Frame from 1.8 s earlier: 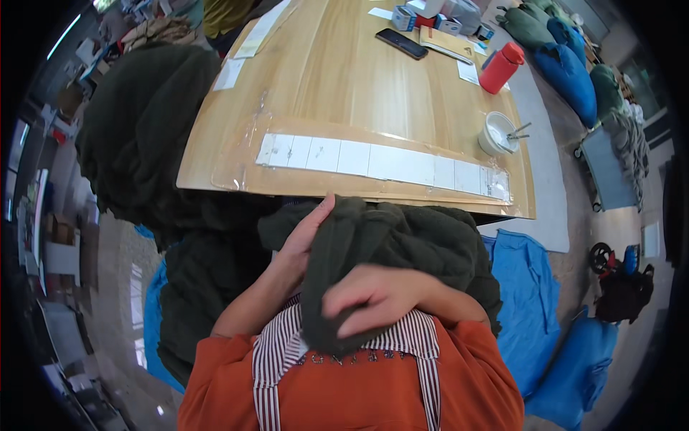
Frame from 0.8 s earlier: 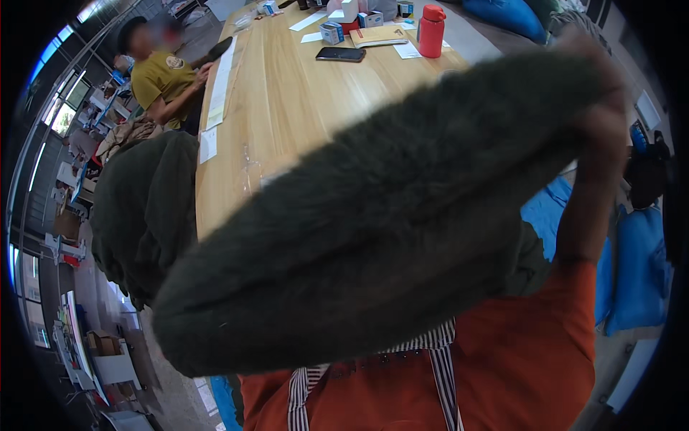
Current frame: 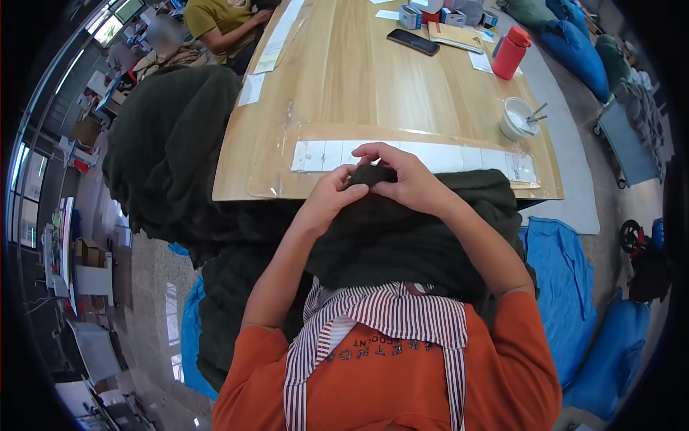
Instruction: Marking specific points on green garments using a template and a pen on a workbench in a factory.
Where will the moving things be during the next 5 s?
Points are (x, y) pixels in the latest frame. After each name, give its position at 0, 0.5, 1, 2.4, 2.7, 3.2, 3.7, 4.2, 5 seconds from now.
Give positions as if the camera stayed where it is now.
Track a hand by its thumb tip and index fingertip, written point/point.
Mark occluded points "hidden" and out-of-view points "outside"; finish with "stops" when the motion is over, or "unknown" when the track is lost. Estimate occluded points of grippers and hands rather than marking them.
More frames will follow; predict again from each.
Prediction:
dark green knit garment: (409, 237) (424, 224) (466, 251) (430, 227) (393, 230) (401, 241) (393, 237) (396, 216) (410, 211)
left hand: (355, 183)/(358, 172) (343, 193)/(342, 169) (469, 343)/(503, 284) (388, 275)/(404, 239) (313, 226)/(326, 220) (371, 217)/(369, 215) (369, 213)/(376, 203) (293, 155)/(298, 153) (319, 173)/(319, 172)
right hand: (380, 191)/(365, 157) (546, 243)/(530, 238) (344, 253)/(321, 249) (376, 205)/(360, 188) (451, 230)/(458, 225) (442, 217)/(448, 217) (405, 197)/(401, 194) (543, 233)/(539, 214) (508, 147)/(510, 150)

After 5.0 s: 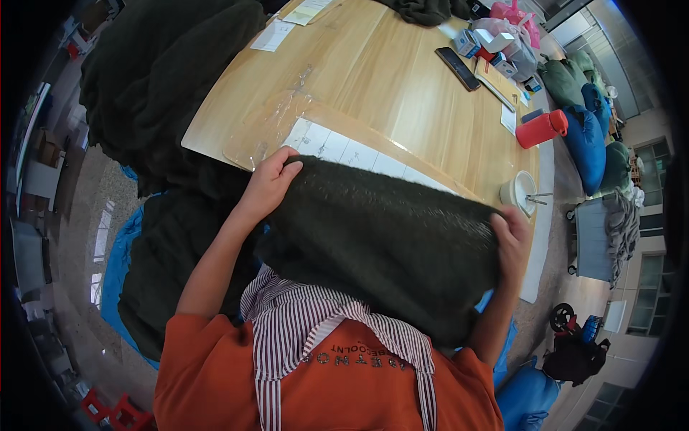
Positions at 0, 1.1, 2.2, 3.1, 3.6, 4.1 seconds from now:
dark green knit garment: (382, 242) (397, 245) (386, 242) (383, 241) (372, 243) (371, 249)
thin marking pen: (537, 201) (526, 210) (534, 202) (437, 172) (407, 149) (382, 137)
left hand: (303, 163)/(302, 160) (370, 203)/(378, 187) (391, 216)/(396, 189) (388, 217)/(395, 193) stops
right hand: (501, 220)/(501, 223) (519, 215)/(529, 218) (537, 197)/(530, 196) (436, 163)/(428, 167) (403, 143)/(398, 147) (383, 133)/(377, 135)

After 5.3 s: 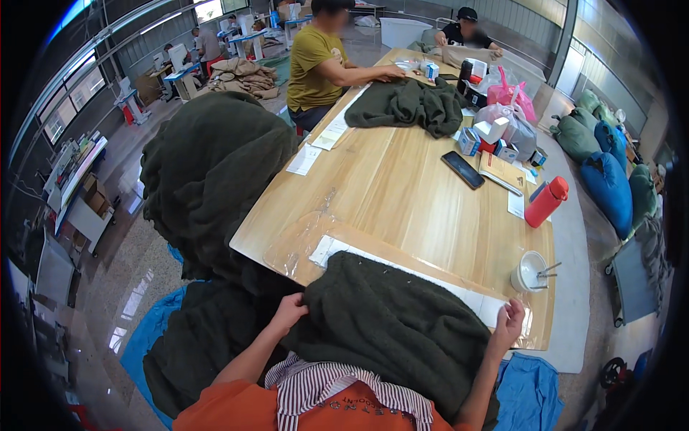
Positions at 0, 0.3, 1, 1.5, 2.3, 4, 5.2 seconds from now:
dark green knit garment: (393, 323) (389, 330) (495, 240) (435, 245) (436, 217) (430, 225) (432, 229)
left hand: (308, 309)/(307, 295) (344, 293)/(349, 284) (466, 162)/(478, 172) (354, 209)/(359, 203) (343, 223)/(340, 213) (330, 250)/(333, 234) (327, 248)/(327, 233)
right hand: (504, 311)/(513, 301) (432, 331)/(444, 301) (519, 80)/(512, 78) (411, 298)/(421, 264) (413, 282)/(418, 262) (436, 292)/(440, 279) (552, 285)/(546, 284)

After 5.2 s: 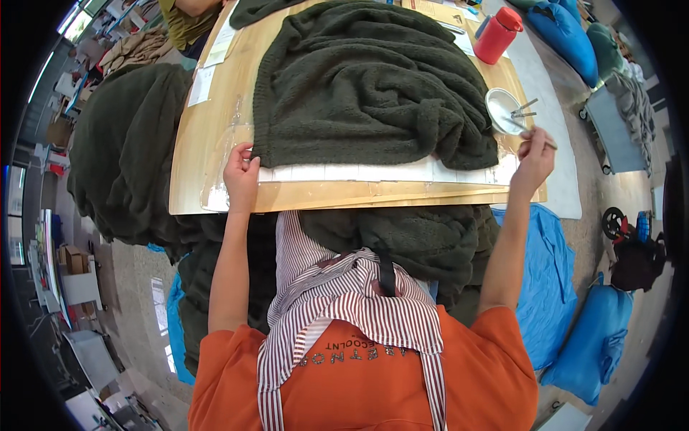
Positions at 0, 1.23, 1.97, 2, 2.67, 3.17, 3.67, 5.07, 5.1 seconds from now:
dark green knit garment: (371, 92) (371, 88) (371, 88) (371, 88) (371, 88) (395, 94) (171, 270) hidden hidden
thin marking pen: (530, 131) (342, 138) (315, 128) (316, 127) (532, 114) hidden hidden hidden hidden
left hand: (258, 160)/(251, 145) (402, 211)/(401, 176) (405, 204)/(403, 172) (405, 204)/(403, 172) (286, 76)/(273, 68) (300, 108)/(331, 108) (246, 354)/(250, 354) (353, 250)/(359, 216) (330, 242)/(342, 209)
right hand: (534, 127)/(526, 125) (342, 129)/(342, 135) (309, 123)/(311, 130) (310, 122)/(312, 129) (531, 111)/(533, 116) (439, 81)/(424, 87) (184, 318)/(162, 306) (495, 119)/(490, 97) (498, 111)/(494, 90)

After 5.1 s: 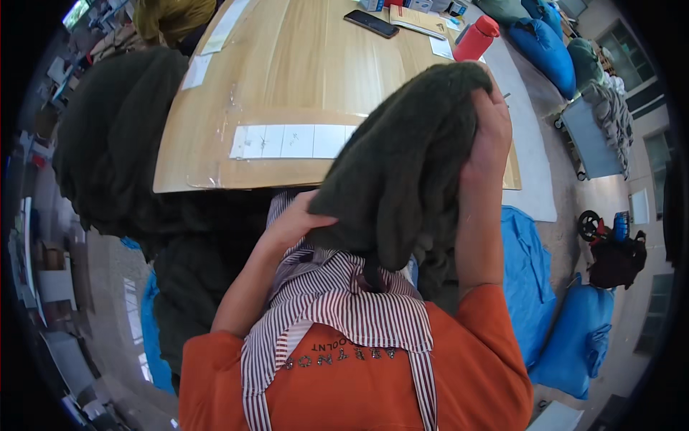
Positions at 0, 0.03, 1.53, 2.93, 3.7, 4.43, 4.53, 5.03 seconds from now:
dark green knit garment: (404, 167) (397, 166) (319, 233) (353, 190) (357, 191) (356, 197) (353, 196) (349, 195)
thin marking pen: hidden hidden (498, 108) (498, 108) (491, 116) (396, 118) (377, 118) (361, 118)
left hand: (340, 222)/(344, 194) (319, 211)/(329, 185) (230, 213)/(224, 203) (326, 165)/(326, 149) (343, 175)/(348, 161) stops
right hand: (471, 88)/(466, 71) (474, 83)/(470, 67) (381, 183)/(383, 172) (430, 152)/(430, 147) (492, 111)/(491, 115) (410, 117)/(402, 123) (386, 119)/(379, 125) (372, 118)/(367, 125)

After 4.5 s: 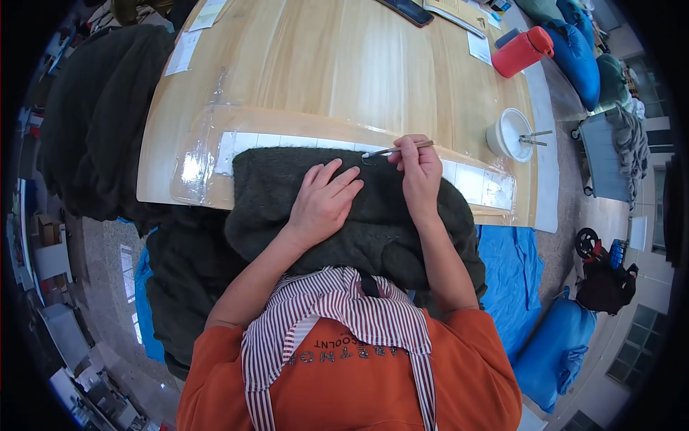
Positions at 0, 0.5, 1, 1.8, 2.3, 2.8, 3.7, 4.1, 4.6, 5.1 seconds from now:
dark green knit garment: (355, 221) (350, 220) (345, 223) (343, 211) (343, 211) (343, 211) (352, 206) (332, 223) (379, 254) (489, 74)
thin marking pen: (397, 150) (378, 150) (333, 139) (305, 118) (411, 125) (524, 153) (542, 175) (542, 175) (542, 175) hidden
left hand: (347, 196)/(359, 184) (351, 198)/(359, 184) (353, 197)/(361, 181) (342, 196)/(340, 187) (200, 197)/(209, 196) (228, 223)/(232, 223) (277, 217)/(279, 201) (242, 220)/(245, 201) (368, 238)/(368, 209) (456, 26)/(469, 64)
right hand: (406, 141)/(396, 145) (389, 138)/(382, 144) (344, 129)/(342, 137) (323, 103)/(317, 115) (439, 116)/(422, 118) (525, 148)/(523, 148) (400, 190)/(398, 181) (366, 235)/(364, 211) (409, 203)/(415, 183) unknown

